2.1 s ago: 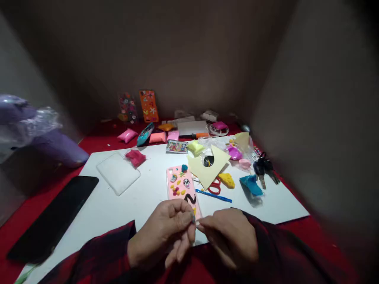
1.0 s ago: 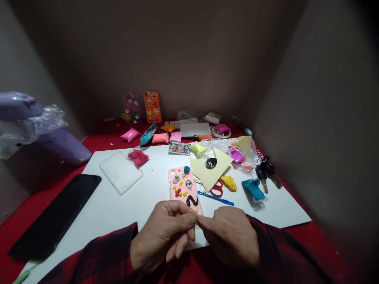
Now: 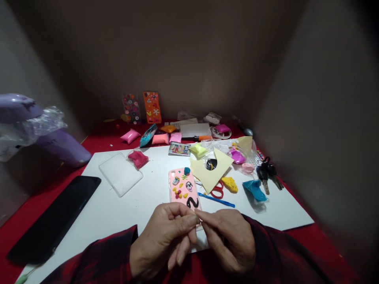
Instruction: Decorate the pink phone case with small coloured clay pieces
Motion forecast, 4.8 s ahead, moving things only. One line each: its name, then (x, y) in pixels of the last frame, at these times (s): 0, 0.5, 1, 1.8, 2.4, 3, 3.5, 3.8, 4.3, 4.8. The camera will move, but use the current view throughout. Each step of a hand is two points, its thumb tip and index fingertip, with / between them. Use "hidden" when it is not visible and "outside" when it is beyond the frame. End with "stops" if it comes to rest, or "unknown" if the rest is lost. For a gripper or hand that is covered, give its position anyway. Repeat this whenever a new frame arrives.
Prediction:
left hand: (198, 214)/(196, 232) (200, 215)/(198, 234) (198, 214)/(195, 226) (196, 209)/(194, 226) (193, 206)/(194, 223) (195, 206)/(195, 233) (195, 212)/(194, 229) (198, 212)/(195, 225) (196, 207)/(199, 228) (200, 213)/(196, 233)
right hand: (207, 227)/(195, 213) (209, 224)/(199, 218) (210, 229)/(198, 218) (211, 224)/(202, 221) (210, 223)/(203, 220) (208, 229)/(201, 223) (210, 229)/(201, 227) stops

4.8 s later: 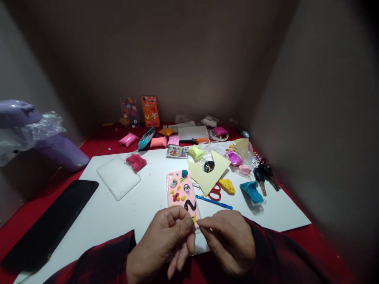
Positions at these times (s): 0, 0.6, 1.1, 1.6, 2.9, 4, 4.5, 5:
left hand: (196, 216)/(193, 235) (194, 217)/(191, 239) (190, 209)/(192, 233) (183, 212)/(185, 222) (187, 219)/(190, 231) (188, 225)/(190, 238) (188, 227)/(192, 235) (188, 228)/(192, 235)
right hand: (208, 230)/(198, 229) (201, 230)/(191, 225) (203, 223)/(197, 225) (200, 218)/(195, 220) (197, 219)/(189, 219) (200, 219)/(194, 218) (201, 218)/(195, 215) (201, 217)/(199, 218)

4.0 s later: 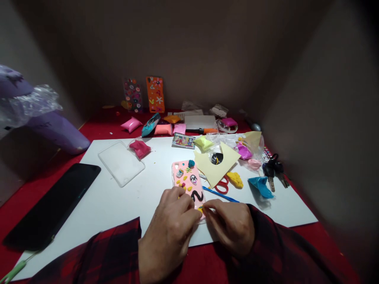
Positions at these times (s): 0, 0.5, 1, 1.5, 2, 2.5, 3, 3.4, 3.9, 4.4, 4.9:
left hand: (196, 216)/(197, 228) (195, 218)/(199, 225) (195, 219)/(199, 225) (197, 218)/(199, 227) (197, 216)/(199, 221) (195, 214)/(197, 219) (195, 214)/(199, 218) (194, 213)/(199, 217) (193, 213)/(198, 218) (194, 213)/(199, 216) (195, 214)/(200, 212)

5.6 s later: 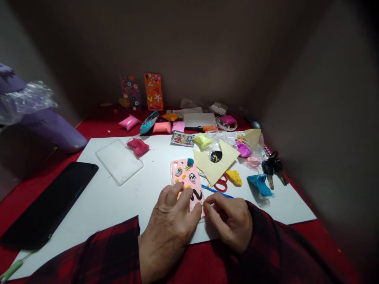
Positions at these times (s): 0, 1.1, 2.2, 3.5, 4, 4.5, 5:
left hand: (196, 213)/(199, 207) (196, 212)/(199, 204) (195, 212)/(198, 210) (194, 211)/(197, 210) (201, 220)/(213, 211) (205, 242)/(215, 257) (204, 249)/(206, 263)
right hand: (207, 206)/(206, 212) (206, 209)/(202, 211) (208, 209)/(204, 211) (209, 210)/(204, 212) (226, 190)/(209, 188) (257, 222)/(203, 198) (238, 241)/(222, 202)

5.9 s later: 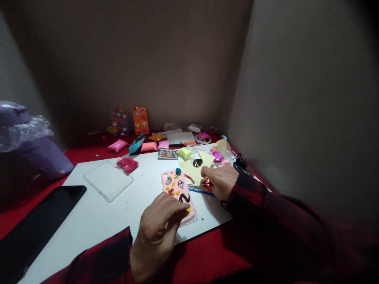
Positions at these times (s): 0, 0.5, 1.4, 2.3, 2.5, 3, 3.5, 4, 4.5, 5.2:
red-handled scissors: (207, 185) (219, 206) (207, 229) (205, 229) (205, 229) (205, 229) (205, 229) (205, 230) (214, 219) (210, 212)
left hand: (184, 211)/(193, 209) (184, 220)/(187, 234) (190, 218)/(191, 227) (190, 218)/(190, 230) (190, 218)/(191, 227) (190, 217)/(190, 230) (189, 217)/(192, 226) (190, 217)/(194, 223) (190, 216)/(194, 218) (183, 211)/(191, 196)
right hand: (211, 184)/(204, 176) (225, 206)/(217, 204) (217, 243)/(205, 231) (219, 243)/(204, 229) (219, 243)/(204, 230) (218, 243)/(203, 230) (217, 242)/(203, 231) (216, 241)/(203, 230) (223, 227)/(209, 217) (223, 216)/(206, 210)

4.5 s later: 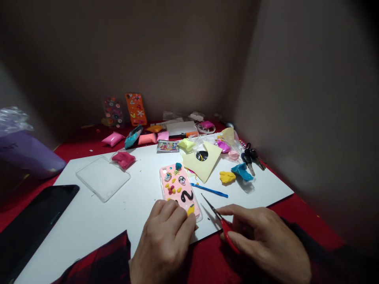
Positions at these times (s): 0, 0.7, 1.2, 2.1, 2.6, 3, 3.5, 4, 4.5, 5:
red-handled scissors: (222, 222) (217, 214) (229, 197) (205, 167) (205, 167) (205, 167) (205, 167) (209, 161) stops
left hand: (193, 221)/(199, 223) (185, 215)/(195, 198) (176, 218)/(192, 204) (178, 196)/(180, 206) (187, 213)/(192, 230) (189, 213)/(190, 232) (197, 211)/(191, 228) (193, 215)/(189, 234) (191, 216)/(189, 233) (197, 221)/(192, 236)
right hand: (232, 230)/(216, 218) (232, 218)/(212, 212) (236, 198)/(219, 195) (215, 198)/(202, 202) (208, 207)/(198, 212) (214, 180)/(208, 182) (226, 166)/(225, 169) (212, 169)/(208, 170) (217, 189)/(213, 190) (219, 193)/(204, 199)

